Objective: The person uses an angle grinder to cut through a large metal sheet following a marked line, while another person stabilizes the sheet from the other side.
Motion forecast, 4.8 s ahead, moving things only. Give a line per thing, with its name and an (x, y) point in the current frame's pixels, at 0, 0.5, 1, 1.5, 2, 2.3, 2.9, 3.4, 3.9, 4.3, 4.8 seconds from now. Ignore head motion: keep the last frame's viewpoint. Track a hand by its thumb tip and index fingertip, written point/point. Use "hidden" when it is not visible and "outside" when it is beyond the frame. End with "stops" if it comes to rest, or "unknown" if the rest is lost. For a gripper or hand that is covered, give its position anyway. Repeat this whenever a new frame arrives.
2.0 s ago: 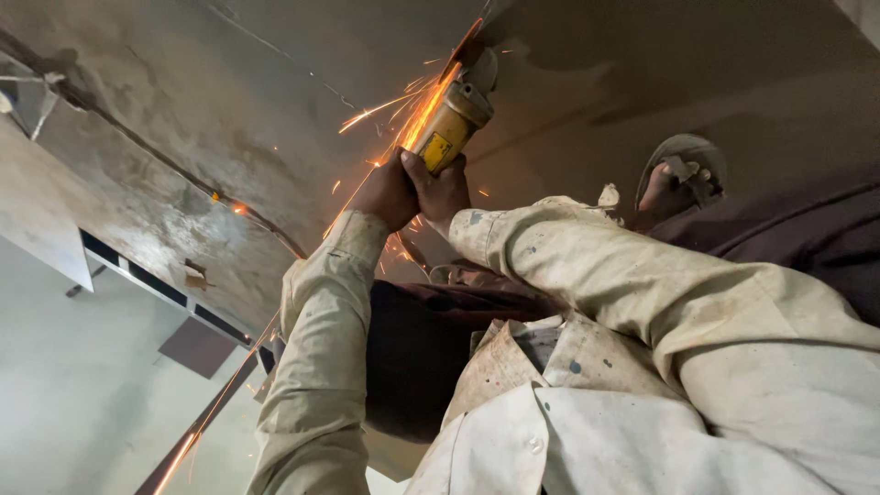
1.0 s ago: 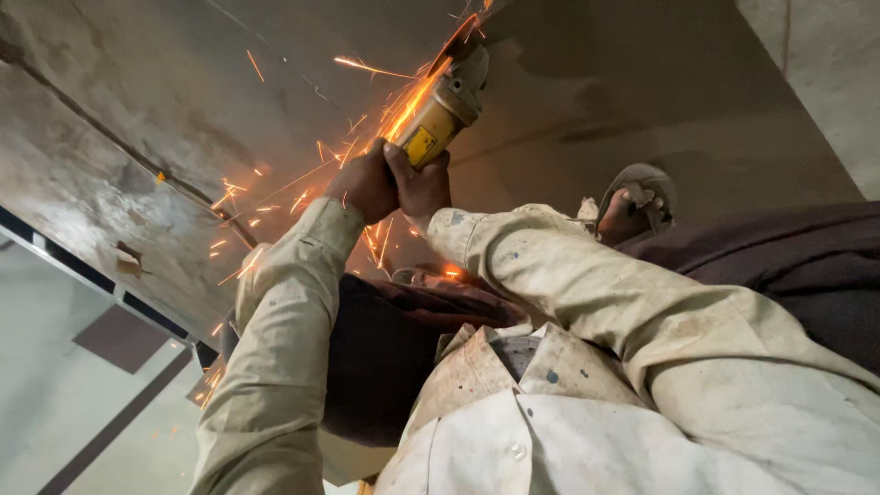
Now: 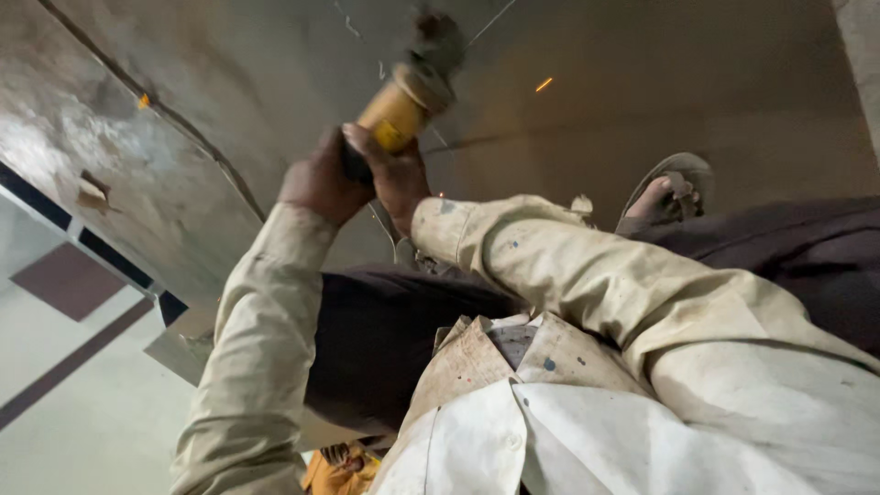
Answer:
yellow angle grinder: (401, 107) (366, 193) (391, 173) (391, 166) (395, 163) (402, 161) (400, 160) (396, 163) (400, 164) (402, 158) (401, 146)
left hand: (381, 169)/(349, 138) (340, 257)/(319, 215) (365, 229)/(347, 195) (361, 228)/(345, 193) (366, 223)/(351, 187) (368, 219)/(354, 184) (369, 224)/(354, 176) (370, 224)/(356, 186) (371, 224)/(355, 187) (372, 220)/(356, 186) (380, 213)/(361, 172)
right hand: (354, 133)/(368, 123) (347, 186)/(358, 188) (376, 164)/(380, 169) (373, 163)/(378, 169) (379, 156)/(385, 169) (383, 152)/(386, 161) (378, 153)/(383, 168) (370, 156)/(378, 177) (373, 157)/(379, 178) (378, 154)/(382, 173) (382, 140)/(400, 160)

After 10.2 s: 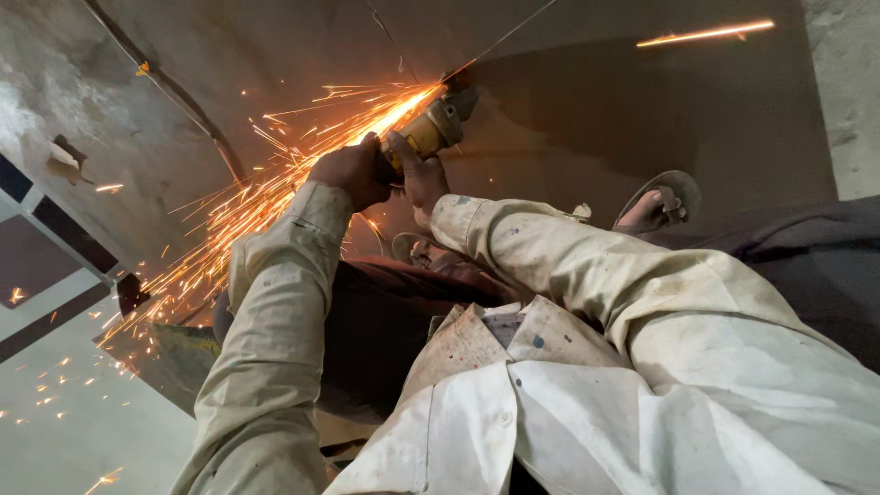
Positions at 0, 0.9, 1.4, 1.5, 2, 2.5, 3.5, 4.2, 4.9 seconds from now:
left hand: (386, 190)/(374, 145) (390, 184)/(378, 166) (395, 178)/(376, 154) (394, 176)/(378, 151) (395, 179)/(379, 154) (395, 180)/(378, 152) (391, 171)/(377, 142) (386, 173)/(371, 153) (400, 184)/(385, 162)
right hand: (395, 137)/(393, 149) (386, 141)/(382, 155) (389, 143)/(382, 160) (390, 144)/(382, 158) (388, 145)/(385, 171) (386, 148)/(384, 172) (391, 140)/(386, 153) (385, 141)/(381, 155) (390, 142)/(391, 164)

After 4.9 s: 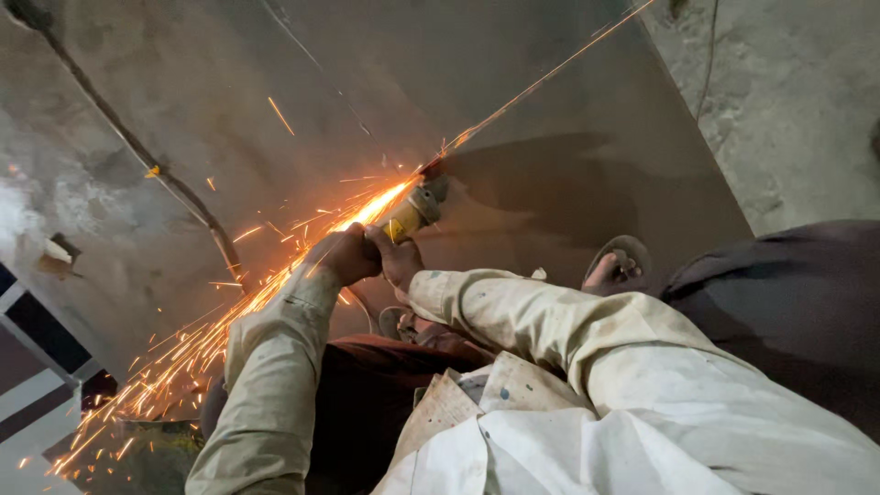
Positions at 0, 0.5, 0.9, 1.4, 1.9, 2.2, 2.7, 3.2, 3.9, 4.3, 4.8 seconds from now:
yellow angle grinder: (407, 216) (405, 217) (401, 221) (399, 224) (399, 223) (391, 224) (377, 247) (382, 238) stops
left hand: (381, 264)/(368, 245) (386, 263)/(362, 242) (381, 240)/(376, 242) (384, 270)/(368, 247) (376, 275)/(362, 249) (365, 279)/(347, 240) (350, 302)/(330, 270) (355, 290)/(336, 260) (357, 292)/(342, 259) stops
right hand: (372, 229)/(373, 246) (375, 228)/(371, 236) (367, 233)/(368, 245) (364, 235)/(361, 252) (365, 235)/(362, 253) (361, 232)/(355, 242) (347, 251)/(349, 262) (357, 239)/(361, 249) stops

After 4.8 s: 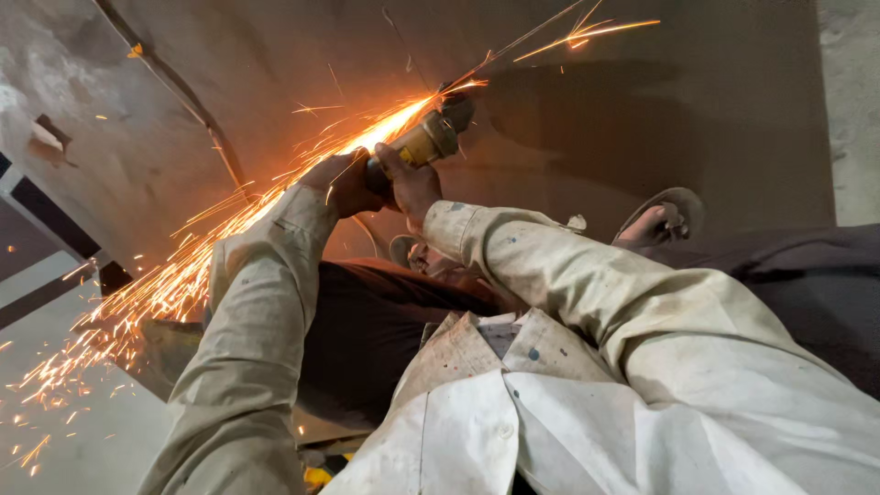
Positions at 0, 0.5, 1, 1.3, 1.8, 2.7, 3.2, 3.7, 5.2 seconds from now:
yellow angle grinder: (417, 146) (417, 146) (421, 143) (421, 144) (421, 144) (420, 146) (395, 163) (404, 159) (407, 154)
left hand: (382, 208)/(370, 173) (380, 207)/(370, 175) (383, 203)/(372, 169) (380, 206)/(373, 177) (385, 206)/(377, 176) (398, 201)/(389, 174) (365, 227)/(348, 183) (366, 219)/(351, 180) (376, 208)/(367, 184)
right hand: (381, 149)/(386, 162) (382, 152)/(388, 169) (386, 146)/(389, 162) (384, 148)/(388, 170) (389, 149)/(390, 165) (386, 146)/(387, 163) (366, 168)/(370, 176) (374, 163)/(375, 168) (376, 160)/(377, 163)

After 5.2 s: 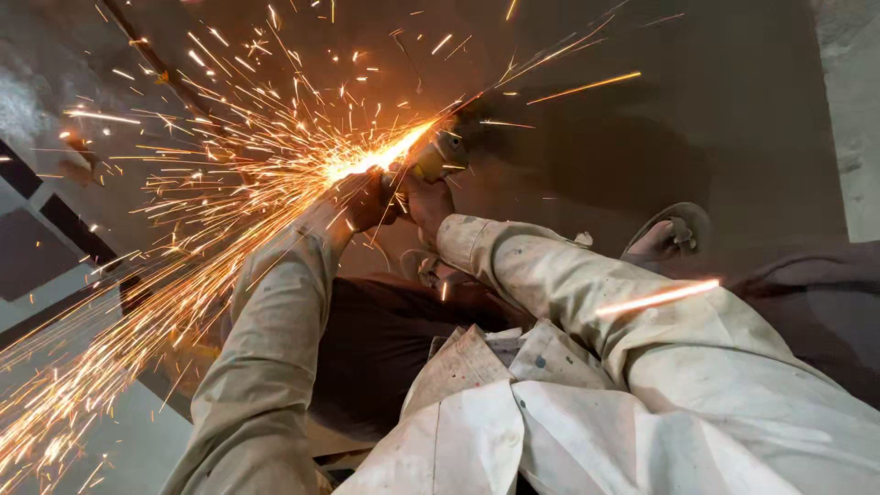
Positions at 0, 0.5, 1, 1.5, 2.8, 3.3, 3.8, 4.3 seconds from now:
yellow angle grinder: (426, 164) (427, 158) (231, 112) (240, 99) (455, 150) stops
left hand: (393, 216)/(385, 192) (403, 213)/(397, 198) (270, 187)/(233, 171) (267, 185)/(252, 158) (424, 205)/(409, 164) (422, 197)/(409, 165) stops
right hand: (397, 168)/(397, 171) (389, 168)/(389, 180) (309, 219)/(324, 219) (339, 194)/(347, 206) (440, 142)/(440, 148) stops

